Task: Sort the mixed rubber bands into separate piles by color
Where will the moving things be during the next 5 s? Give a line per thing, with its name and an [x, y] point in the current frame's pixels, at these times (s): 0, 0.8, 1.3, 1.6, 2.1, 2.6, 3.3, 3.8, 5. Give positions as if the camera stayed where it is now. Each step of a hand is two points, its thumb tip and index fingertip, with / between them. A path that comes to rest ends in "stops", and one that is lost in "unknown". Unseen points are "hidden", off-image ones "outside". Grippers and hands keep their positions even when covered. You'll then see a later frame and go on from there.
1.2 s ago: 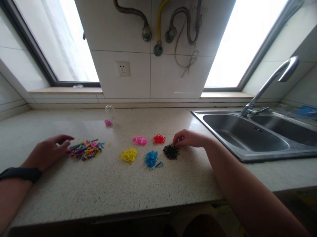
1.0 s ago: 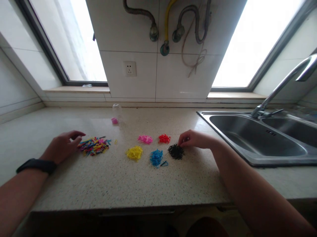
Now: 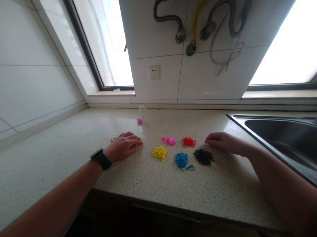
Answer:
yellow rubber band: [142, 140] [150, 142] [162, 144] [164, 147] [162, 146] [162, 147] [160, 149] hidden hidden
left hand: [139, 147]/[144, 144] [145, 142]/[151, 140] [150, 147]/[158, 142] [150, 159]/[161, 144] [151, 158]/[161, 143] [152, 156]/[161, 144] [148, 156]/[158, 151] [147, 154]/[155, 155] [146, 160]/[146, 165]
right hand: [206, 143]/[206, 146] [206, 143]/[206, 146] [206, 143]/[206, 146] [206, 143]/[206, 146] [206, 143]/[206, 146] [205, 143]/[206, 146] [206, 143]/[206, 146] [206, 143]/[206, 146] [199, 137]/[199, 139]

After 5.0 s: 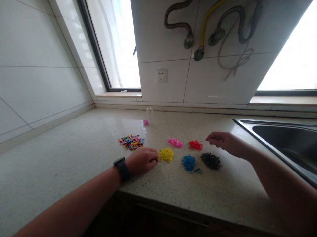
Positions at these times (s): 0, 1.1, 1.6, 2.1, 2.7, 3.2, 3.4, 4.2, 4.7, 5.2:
blue rubber band: [142, 140] [143, 139] [171, 135] [198, 139] [198, 142] [201, 144] [200, 153] [196, 160] hidden hidden
left hand: [154, 161]/[154, 166] [155, 162]/[153, 167] [154, 162]/[152, 167] [154, 163]/[151, 167] [153, 162]/[152, 168] [153, 162]/[151, 167] [153, 162]/[152, 168] [154, 162]/[152, 168] [154, 162]/[152, 168] [151, 152]/[153, 157]
right hand: [207, 141]/[206, 142] [147, 138]/[146, 139] [174, 137]/[173, 138] [200, 140]/[197, 142] [198, 143]/[196, 147] [199, 145]/[199, 148] [199, 151]/[199, 154] [196, 160]/[199, 163] [209, 137]/[210, 140] [211, 139]/[211, 143]

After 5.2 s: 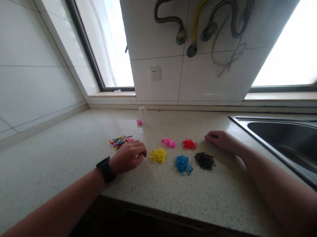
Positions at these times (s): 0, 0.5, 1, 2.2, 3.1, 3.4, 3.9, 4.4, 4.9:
pink rubber band: hidden hidden [128, 138] [152, 147] [163, 140] hidden hidden hidden hidden
left hand: [142, 154]/[144, 158] [126, 138]/[129, 137] [129, 139]/[129, 140] [151, 149]/[150, 148] [163, 140]/[162, 141] [160, 139]/[160, 140] [129, 124]/[130, 126] stops
right hand: [205, 138]/[206, 141] [205, 138]/[206, 141] [205, 138]/[206, 142] [205, 139]/[206, 141] [206, 138]/[206, 141] [206, 138]/[206, 142] [205, 139]/[206, 142] [178, 132]/[177, 133] [142, 141]/[140, 140]

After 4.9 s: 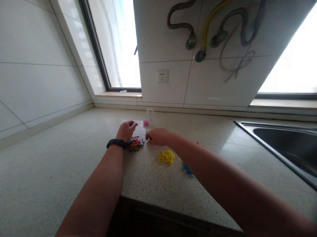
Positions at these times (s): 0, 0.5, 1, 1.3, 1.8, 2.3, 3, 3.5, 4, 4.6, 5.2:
blue rubber band: [147, 143] [144, 144] [179, 139] [195, 136] [190, 139] [187, 139] [185, 142] [186, 160] [185, 161] hidden hidden
left hand: [137, 124]/[137, 126] [138, 124]/[139, 126] [140, 125]/[141, 127] [141, 126]/[142, 128] [145, 129]/[144, 131] [145, 129]/[145, 131] [147, 129]/[146, 131] [147, 129]/[146, 132] [147, 129]/[146, 132] [144, 128]/[143, 130] [142, 129]/[140, 131]
right hand: [149, 142]/[147, 140] [147, 143]/[146, 142] [180, 139]/[180, 140] [198, 138]/[198, 139] [193, 141]/[193, 142] [192, 141]/[191, 142] [190, 143]/[189, 143] [191, 160]/[188, 159] [189, 160]/[186, 160] [197, 147]/[193, 146] [212, 138]/[210, 139]

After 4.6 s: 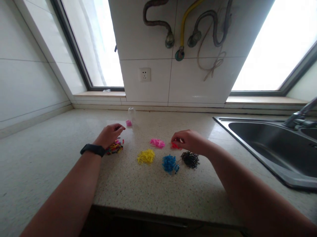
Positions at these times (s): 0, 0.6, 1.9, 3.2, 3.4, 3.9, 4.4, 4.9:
red rubber band: hidden hidden [112, 139] [145, 136] [158, 143] [177, 142] [180, 142] [180, 142]
left hand: [124, 128]/[124, 130] [122, 129]/[121, 131] [114, 137]/[114, 137] [143, 136]/[143, 136] [156, 143]/[156, 144] [176, 143]/[175, 143] [178, 143]/[177, 142] [180, 142]/[179, 141]
right hand: [175, 143]/[173, 143] [192, 134]/[191, 135] [191, 134]/[190, 135] stops

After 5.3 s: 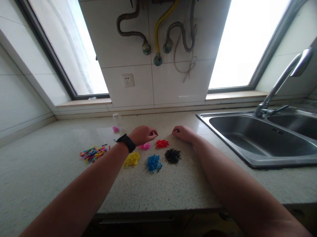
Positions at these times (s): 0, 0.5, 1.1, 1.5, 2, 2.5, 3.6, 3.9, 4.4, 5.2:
blue rubber band: [115, 140] [115, 140] [115, 140] [115, 140] [114, 139] [118, 138] [156, 135] [155, 138] [156, 139] [153, 151]
left hand: [156, 137]/[156, 137] [110, 133]/[111, 133] [107, 131]/[109, 132] [107, 130]/[109, 131] [107, 130]/[110, 130] [108, 130]/[110, 130] [110, 133]/[111, 133] stops
right hand: [173, 133]/[173, 133] [174, 133]/[174, 133] [163, 127]/[163, 128] [127, 139]/[121, 138] [119, 147]/[118, 145] [124, 142]/[119, 142] [158, 136]/[159, 134] [157, 138]/[158, 137] [157, 139]/[158, 137] [156, 152]/[154, 149]

